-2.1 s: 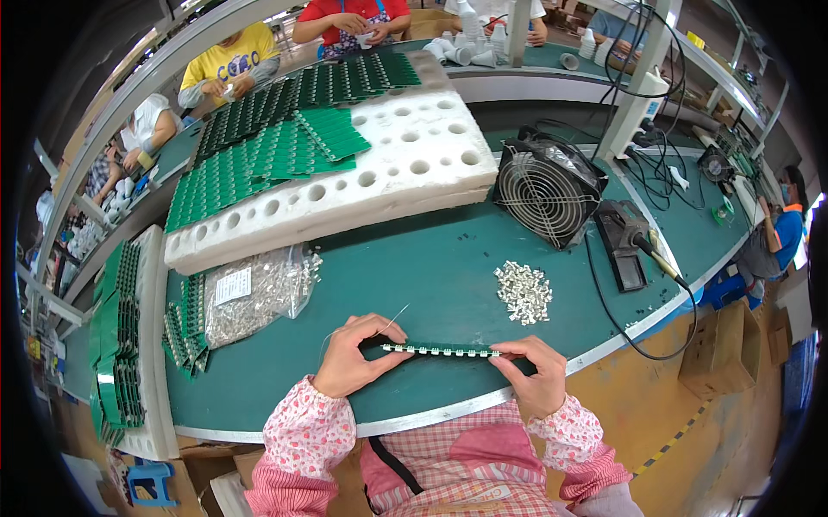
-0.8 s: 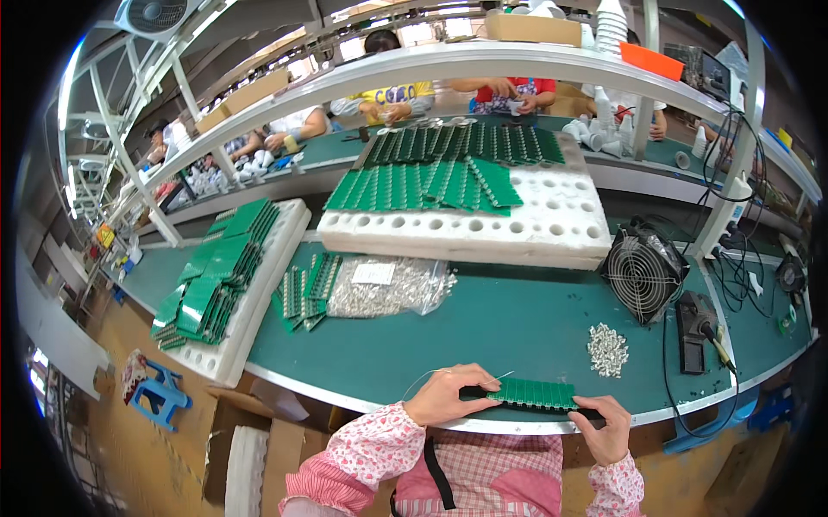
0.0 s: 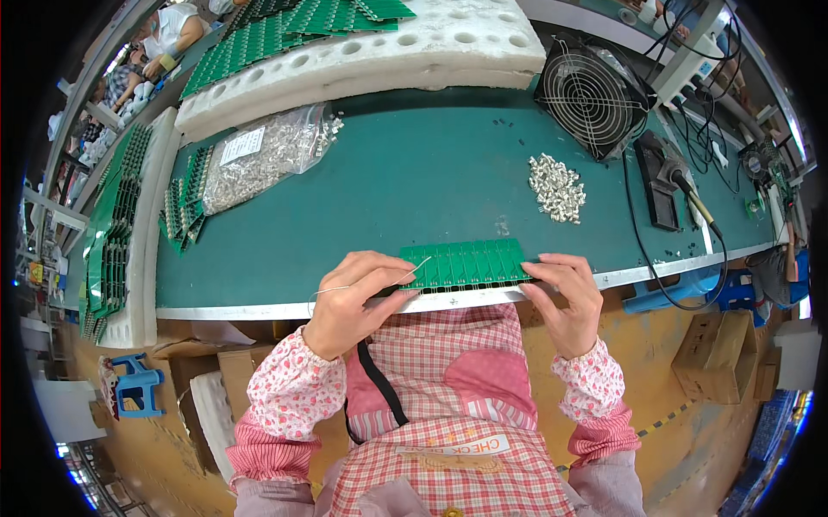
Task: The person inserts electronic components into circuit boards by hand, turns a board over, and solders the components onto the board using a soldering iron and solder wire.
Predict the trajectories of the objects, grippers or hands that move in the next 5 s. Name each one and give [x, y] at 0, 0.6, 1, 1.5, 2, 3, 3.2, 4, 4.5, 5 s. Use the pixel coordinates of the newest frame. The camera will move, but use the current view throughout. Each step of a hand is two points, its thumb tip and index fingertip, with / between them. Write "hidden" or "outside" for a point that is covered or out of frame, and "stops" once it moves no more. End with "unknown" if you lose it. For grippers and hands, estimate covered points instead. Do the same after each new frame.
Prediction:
soldering iron: [687, 190] [687, 190] [687, 190] [687, 190] [687, 190] [687, 190] [688, 189] [602, 307] [596, 305] [595, 307]
solder wire: [386, 280] [380, 243] [373, 251] [357, 293] [391, 299] [442, 293] [459, 303] [467, 305] stops
left hand: [405, 291]/[406, 276] [405, 266]/[404, 253] [404, 278]/[399, 260] [402, 308]/[401, 283] [406, 307]/[408, 292] [473, 294]/[461, 296] [491, 307]/[481, 307] [496, 308]/[482, 310] [499, 308]/[488, 308] [503, 308]/[491, 308]
right hand: [526, 289]/[531, 267] [532, 258]/[535, 242] [528, 264]/[531, 248] [520, 293]/[523, 270] [521, 297]/[524, 276] [713, 211]/[699, 201] [701, 194]/[687, 182] [608, 318]/[608, 311] [602, 314]/[600, 310] [599, 312]/[600, 311]

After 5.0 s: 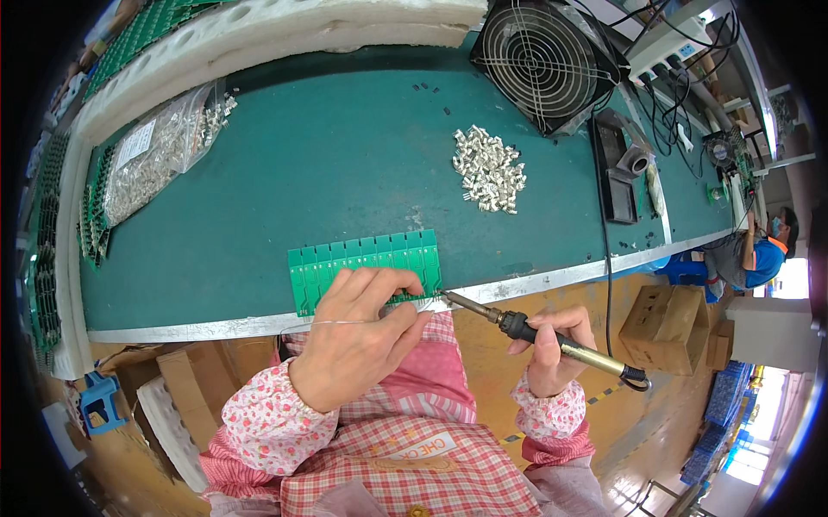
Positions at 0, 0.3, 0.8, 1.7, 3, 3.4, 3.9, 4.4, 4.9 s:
soldering iron: [530, 332] [530, 332] [530, 338] [517, 338] [499, 342] [498, 350] [448, 332] [435, 344] [479, 359]
solder wire: [376, 318] [377, 316] [375, 314] [366, 314] [360, 319] [358, 315] [358, 388] [340, 362] [329, 325]
left hand: [419, 320]/[404, 322] [418, 319]/[402, 324] [415, 318]/[399, 323] [411, 317]/[396, 319] [389, 320]/[383, 321] [390, 316]/[383, 317] [400, 375]/[386, 378] [388, 373]/[362, 372] [367, 330]/[356, 332]
right hand: [537, 325]/[539, 321] [540, 325]/[541, 319] [533, 332]/[537, 325] [522, 331]/[525, 326] [500, 336]/[511, 328] [498, 342]/[510, 335] [447, 356]/[435, 339] [433, 367]/[413, 357] [498, 347]/[502, 335]

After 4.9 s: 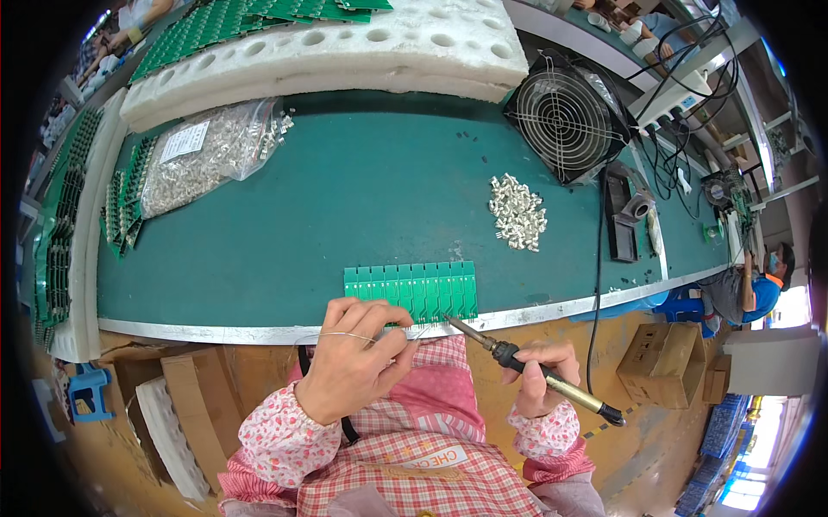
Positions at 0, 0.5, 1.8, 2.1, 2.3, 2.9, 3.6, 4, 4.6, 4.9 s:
soldering iron: [520, 362] [515, 363] [505, 365] [504, 366] [503, 368] [497, 366] [493, 370] [496, 365] [485, 368] [482, 373]
solder wire: [373, 340] [375, 339] [367, 334] [369, 333] [364, 337] [357, 335] [360, 334] [345, 331] [349, 332] [351, 330]
left hand: [407, 346]/[398, 347] [406, 347]/[399, 348] [402, 346]/[392, 348] [404, 345]/[396, 345] [400, 345]/[391, 346] [391, 345]/[379, 349] [394, 345]/[383, 345] [378, 344]/[364, 346] stops
right hand: [523, 363]/[525, 354] [515, 361]/[518, 356] [506, 363]/[508, 356] [505, 364]/[507, 357] [504, 367]/[507, 359] [498, 364]/[499, 355] [495, 370]/[496, 362] [501, 363]/[500, 355] [484, 367]/[486, 358] [480, 372]/[483, 364]

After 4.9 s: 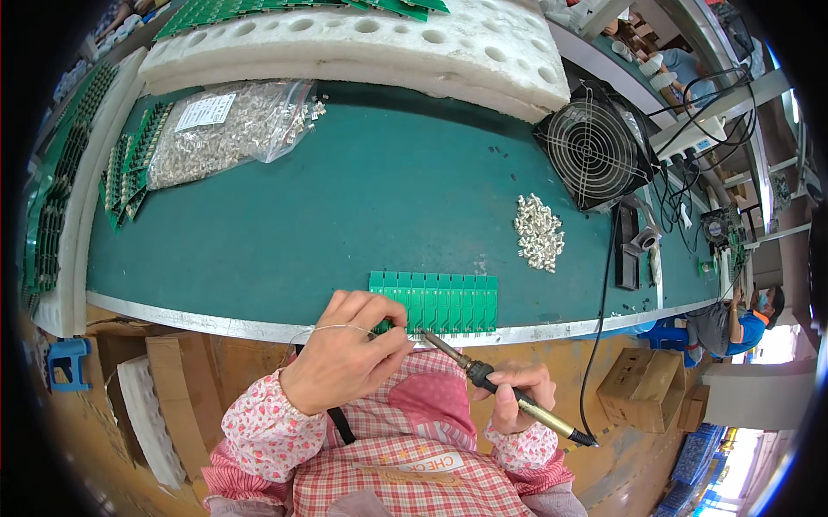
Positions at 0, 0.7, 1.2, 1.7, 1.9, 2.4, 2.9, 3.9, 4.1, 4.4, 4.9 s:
soldering iron: [497, 384] [496, 381] [490, 382] [499, 380] [492, 383] [478, 382] [481, 387] [472, 385] [465, 386] [462, 387] [457, 394]
solder wire: [369, 332] [356, 335] [360, 335] [360, 338] [349, 334] [351, 332] [347, 332] [320, 341] stops
left hand: [401, 349]/[386, 350] [386, 348]/[375, 349] [391, 348]/[381, 347] [390, 349]/[377, 350] [380, 349]/[368, 349] [381, 346]/[369, 347] [379, 346]/[369, 348] [356, 348]/[338, 358] [355, 348]/[337, 362] [356, 348]/[340, 360] [357, 349]/[344, 360]
right hand: [496, 383]/[498, 375] [499, 382]/[499, 371] [490, 380]/[491, 372] [506, 389]/[506, 373] [494, 387]/[494, 372] [478, 381]/[478, 370] [483, 392]/[485, 377] [474, 392]/[466, 379] [471, 396]/[463, 380] [463, 391]/[455, 382] [454, 397]/[448, 390]

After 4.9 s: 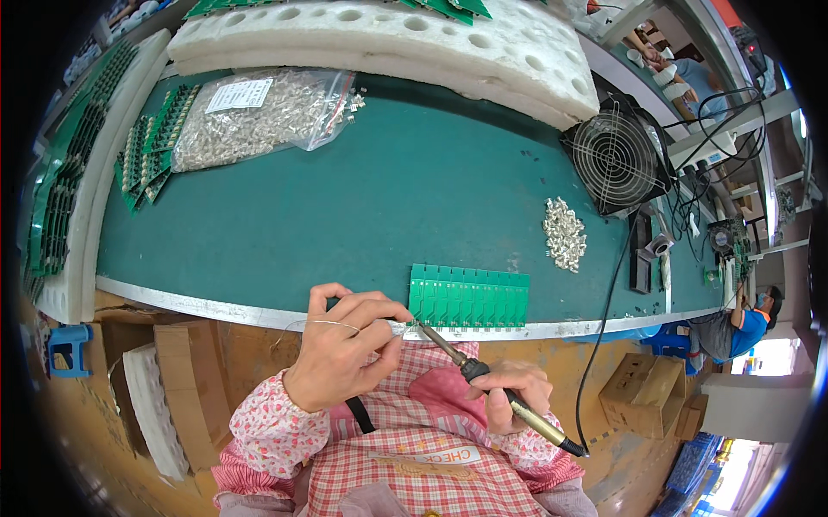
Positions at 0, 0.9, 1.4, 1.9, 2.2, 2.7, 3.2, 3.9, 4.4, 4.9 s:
green circuit board panel: [468, 297] [469, 288] [471, 278] [469, 278] [478, 278] [483, 279] [487, 277] [472, 276] stops
soldering iron: [490, 383] [540, 295] [544, 295] [539, 295] [549, 304] [482, 339] [527, 301] [552, 267] [533, 257] [531, 256]
solder wire: [358, 330] [390, 261] [391, 248] [389, 242] [404, 237] [407, 267] [410, 284] [408, 192] stops
left hand: [391, 339]/[380, 349] [394, 285]/[400, 273] [397, 264]/[403, 253] [397, 261]/[401, 251] [412, 251]/[416, 240] [421, 267]/[422, 266] [416, 290]/[404, 283] [414, 215]/[398, 218] [426, 222]/[406, 223] [429, 223]/[408, 223]
right hand: [488, 386]/[482, 379] [529, 309]/[544, 287] [526, 299]/[542, 282] [519, 301]/[533, 286] [529, 308]/[542, 299] [463, 356]/[469, 337] [498, 309]/[507, 288] [537, 264]/[545, 254] [542, 244]/[536, 253] [539, 245]/[535, 254]

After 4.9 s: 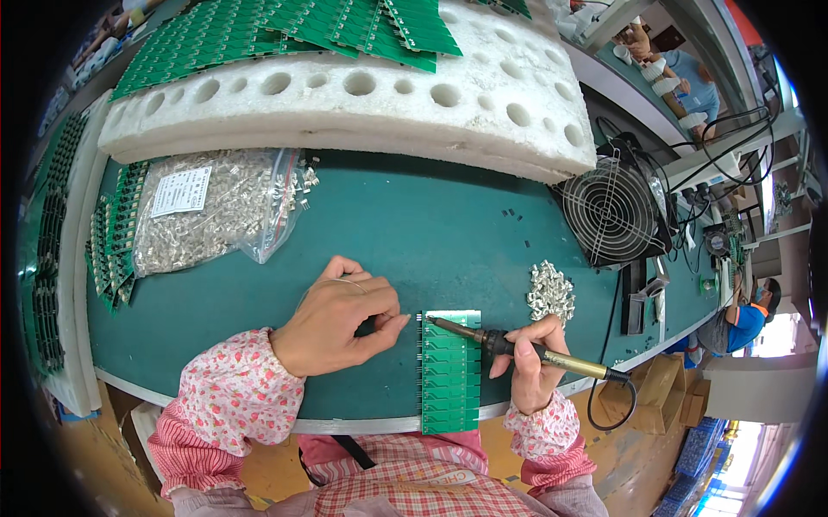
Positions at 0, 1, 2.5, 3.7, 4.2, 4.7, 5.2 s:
soldering iron: [512, 345] [514, 346] [510, 362] [515, 364] [509, 366] [527, 368] [517, 374]
solder wire: [375, 295] [376, 297] [371, 319] [375, 316] [381, 315] [375, 316] [381, 327]
left hand: [402, 323]/[380, 326] [398, 320]/[382, 324] [398, 338]/[386, 343] [405, 336]/[392, 337] [405, 335]/[397, 335] [404, 341]/[392, 339] [407, 353]/[395, 352]
right hand: [520, 337]/[517, 339] [515, 338]/[513, 337] [509, 355]/[512, 355] [515, 358]/[512, 355] [504, 358]/[507, 356] [532, 362]/[525, 359] [521, 365]/[516, 366]

